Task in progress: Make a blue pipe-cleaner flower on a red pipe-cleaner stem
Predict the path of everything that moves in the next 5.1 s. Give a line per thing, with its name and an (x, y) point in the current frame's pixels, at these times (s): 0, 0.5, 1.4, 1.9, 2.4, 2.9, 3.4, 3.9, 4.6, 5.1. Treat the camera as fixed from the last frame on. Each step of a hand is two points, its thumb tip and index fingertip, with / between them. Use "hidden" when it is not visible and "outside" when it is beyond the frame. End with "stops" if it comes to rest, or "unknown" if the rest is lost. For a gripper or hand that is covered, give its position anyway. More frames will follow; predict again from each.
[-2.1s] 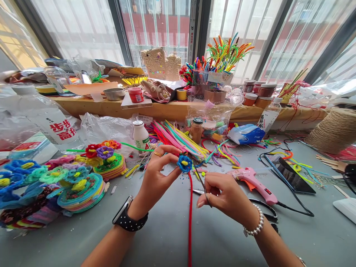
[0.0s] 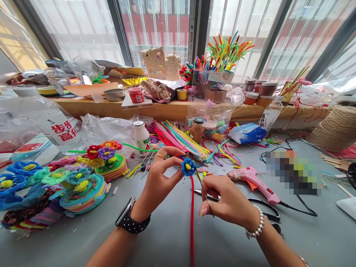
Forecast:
blue pipe-cleaner flower: (189, 167) (185, 163) (185, 172) (183, 175) (185, 171) (181, 164) (181, 157) (180, 157) (181, 156) (172, 150)
small metal scissors: (205, 194) (207, 183) (201, 175) (193, 184) (193, 183) (196, 180) (197, 179) (200, 179) (203, 178) (193, 194)
left hand: (187, 168)/(186, 170) (184, 165)/(182, 168) (187, 164)/(186, 162) (185, 162)/(182, 164) (187, 164)/(183, 164) (182, 159)/(179, 157) (185, 162)/(182, 159) (183, 160)/(181, 157) (188, 164)/(189, 164) (176, 154)/(176, 152)
right hand: (192, 211)/(208, 202) (195, 196)/(216, 194) (190, 183)/(198, 189) (181, 194)/(187, 199) (181, 194)/(188, 198) (184, 188)/(188, 194) (186, 187)/(189, 193) (189, 189)/(192, 192) (191, 189)/(196, 195) (194, 210)/(182, 218)

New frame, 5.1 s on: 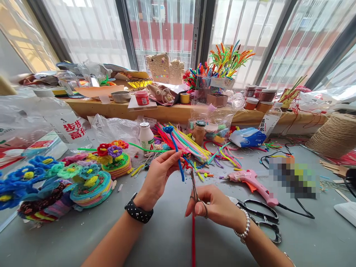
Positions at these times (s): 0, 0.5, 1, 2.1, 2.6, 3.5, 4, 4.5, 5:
blue pipe-cleaner flower: (176, 150) (178, 151) (177, 151) (174, 152) (181, 155) (176, 152) (185, 157) (180, 160) (182, 157)
small metal scissors: (195, 191) (190, 202) (190, 201) (191, 195) (191, 200) (195, 188) (204, 177) stops
left hand: (181, 154)/(180, 152) (182, 156)/(182, 154) (181, 155)/(181, 153) (179, 153)/(177, 151) (186, 159)/(186, 157) (182, 156)/(180, 157) (191, 161)/(193, 169) (180, 155)/(179, 154) (184, 158)/(183, 156)
right hand: (197, 204)/(184, 214) (192, 215)/(181, 224) (193, 212)/(184, 225) (182, 204)/(202, 220) (193, 215)/(188, 219) (188, 195)/(201, 212) (192, 185)/(193, 196) stops

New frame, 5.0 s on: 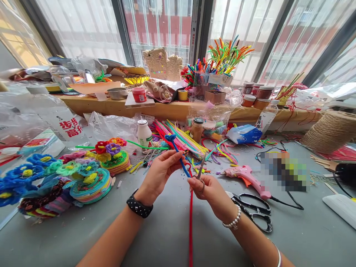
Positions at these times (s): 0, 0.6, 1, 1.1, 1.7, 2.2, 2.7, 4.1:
small metal scissors: (200, 172) (194, 182) (188, 204) (188, 203) (190, 194) stops
left hand: (181, 155)/(181, 153) (174, 150)/(174, 147) (180, 153)/(180, 151) (180, 154)/(181, 151) (176, 151)/(176, 149) (173, 150)/(172, 147) (177, 152)/(178, 149) (178, 152)/(178, 150)
right hand: (189, 179)/(192, 192) (194, 189)/(183, 202) (190, 214)/(184, 220) (191, 214)/(185, 221) (190, 203)/(199, 214) (183, 207)/(197, 215) (193, 201)/(185, 220) (191, 199)/(186, 216)

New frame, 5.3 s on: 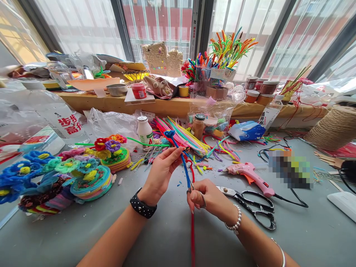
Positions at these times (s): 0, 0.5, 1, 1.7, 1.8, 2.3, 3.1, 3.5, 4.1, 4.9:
blue pipe-cleaner flower: (182, 156) (181, 156) (180, 154) (185, 159) (184, 159) (182, 156) (185, 155) (180, 159) (184, 164) (183, 159)
small metal scissors: (192, 188) (192, 189) (195, 185) (193, 193) (193, 191) (194, 186) (199, 176) (198, 173) (193, 193) (191, 190)
left hand: (181, 150)/(181, 148) (182, 150)/(181, 148) (179, 149)/(179, 147) (186, 155)/(188, 153) (186, 154)/(186, 153) (182, 151)/(181, 149) (184, 152)/(185, 151) (180, 150)/(181, 149) (185, 153)/(185, 152) (180, 151)/(181, 148)
right hand: (190, 193)/(193, 213) (187, 195)/(193, 214) (189, 190)/(197, 207) (191, 200)/(190, 213) (189, 199)/(192, 212) (184, 195)/(198, 208) (187, 186)/(193, 196) (192, 182)/(187, 196) (194, 202)/(185, 219) (187, 193)/(193, 217)

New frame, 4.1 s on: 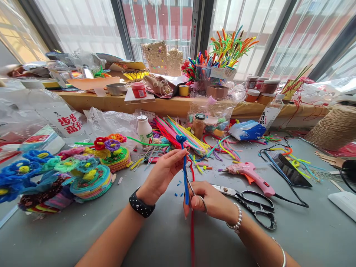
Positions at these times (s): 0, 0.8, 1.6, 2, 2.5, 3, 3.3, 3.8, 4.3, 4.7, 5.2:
blue pipe-cleaner flower: (184, 164) (182, 159) (183, 159) (179, 157) (187, 163) (186, 162) (186, 162) (195, 160) (197, 152) (198, 155) (196, 152)
small metal scissors: (192, 193) (191, 190) (191, 189) (194, 184) (192, 192) (192, 187) (193, 187) (197, 178) (200, 177) (201, 179) (200, 175)
left hand: (184, 152)/(184, 152) (180, 150)/(181, 148) (180, 150)/(181, 148) (174, 146)/(176, 146) (185, 153)/(187, 152) (184, 152)/(184, 151) (184, 152)/(184, 150) (193, 155)/(191, 159) (198, 166)/(195, 173) (200, 171)/(194, 177) (198, 168)/(189, 174)
right hand: (194, 202)/(185, 218) (187, 193)/(192, 216) (185, 193)/(193, 216) (194, 189)/(191, 212) (194, 198)/(184, 215) (187, 194)/(191, 214) (190, 192)/(191, 217) (186, 187)/(198, 199) (189, 184)/(202, 195) (199, 185)/(196, 198) (193, 184)/(203, 199)

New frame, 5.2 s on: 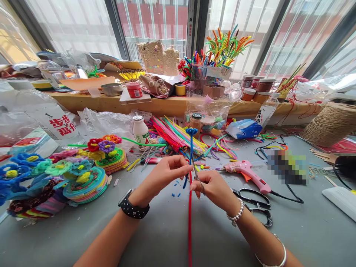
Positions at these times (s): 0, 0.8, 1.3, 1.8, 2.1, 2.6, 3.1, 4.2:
blue pipe-cleaner flower: (191, 152) (196, 156) (196, 154) (195, 154) (193, 153) (194, 152) (195, 152) (199, 154)
small metal scissors: (196, 175) (198, 174) (198, 174) (198, 174) (198, 174) (204, 166) (199, 172) (201, 173)
left hand: (194, 168)/(185, 174) (197, 172)/(188, 179) (196, 171)/(189, 177) (195, 172)/(186, 177) (194, 170)/(186, 175) (194, 170)/(186, 173) (194, 170)/(186, 174) (198, 175)/(192, 178)
right hand: (189, 184)/(199, 199) (197, 184)/(194, 199) (197, 183)/(196, 201) (195, 184)/(202, 199) (191, 183)/(203, 199) (194, 175)/(206, 196) (201, 179)/(192, 198) (198, 183)/(196, 197)

